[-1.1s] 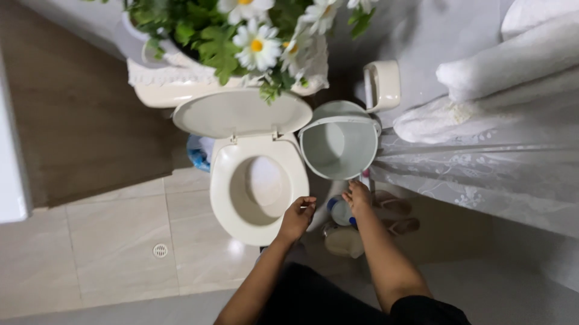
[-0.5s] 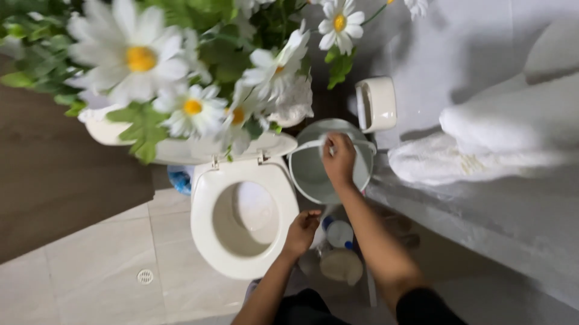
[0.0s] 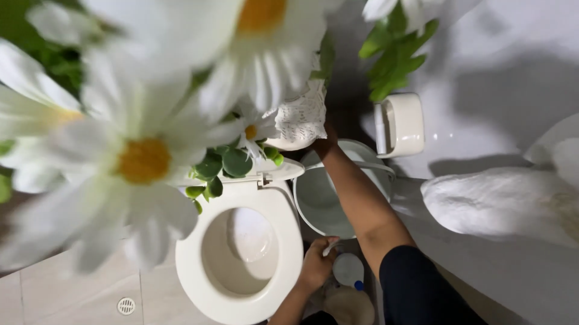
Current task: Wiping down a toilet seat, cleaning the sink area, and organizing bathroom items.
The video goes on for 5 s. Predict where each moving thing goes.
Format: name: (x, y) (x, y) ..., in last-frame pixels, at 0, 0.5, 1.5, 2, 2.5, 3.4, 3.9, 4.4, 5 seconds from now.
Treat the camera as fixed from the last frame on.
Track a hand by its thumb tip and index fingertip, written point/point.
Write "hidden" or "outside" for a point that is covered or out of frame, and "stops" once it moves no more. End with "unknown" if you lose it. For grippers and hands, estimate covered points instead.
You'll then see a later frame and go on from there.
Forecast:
left hand: (334, 253)/(336, 242) (334, 254)/(338, 241) (328, 288)/(332, 268) outside outside unknown
right hand: (311, 123)/(309, 112) (311, 118)/(308, 109) (341, 276)/(349, 257) outside unknown

